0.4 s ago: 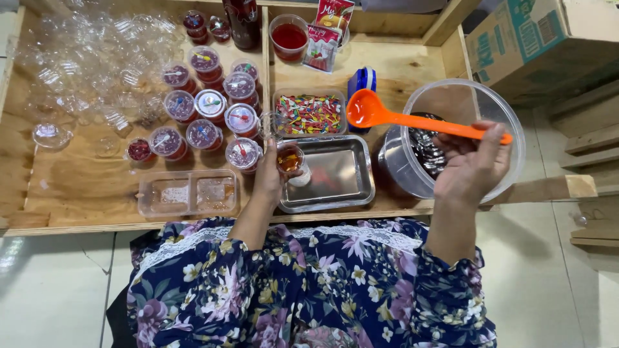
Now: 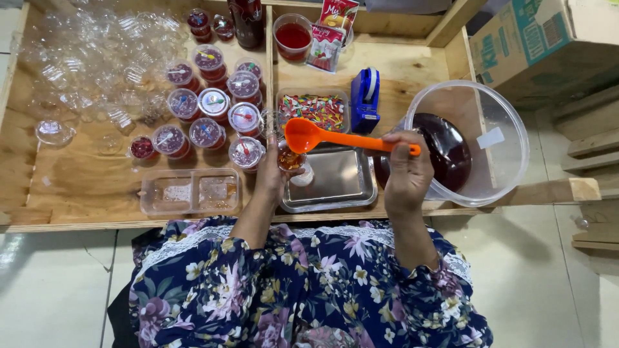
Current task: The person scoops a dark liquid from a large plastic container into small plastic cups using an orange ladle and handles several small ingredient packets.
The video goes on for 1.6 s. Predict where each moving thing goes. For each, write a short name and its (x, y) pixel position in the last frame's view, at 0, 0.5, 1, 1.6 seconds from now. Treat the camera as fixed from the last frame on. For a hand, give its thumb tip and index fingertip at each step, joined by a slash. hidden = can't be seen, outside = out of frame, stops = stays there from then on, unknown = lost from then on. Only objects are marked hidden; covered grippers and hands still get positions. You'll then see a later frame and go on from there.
orange ladle: (339, 138) (384, 123) (478, 129) (469, 135)
small clear plastic cup: (289, 159) (293, 161) (301, 170) (302, 169)
left hand: (270, 136)/(292, 143) (274, 138)/(295, 144) (285, 144)/(310, 153) (286, 145)/(311, 154)
right hand: (406, 143)/(388, 142) (475, 130)/(454, 125) (545, 133)/(532, 131) (517, 128)/(507, 128)

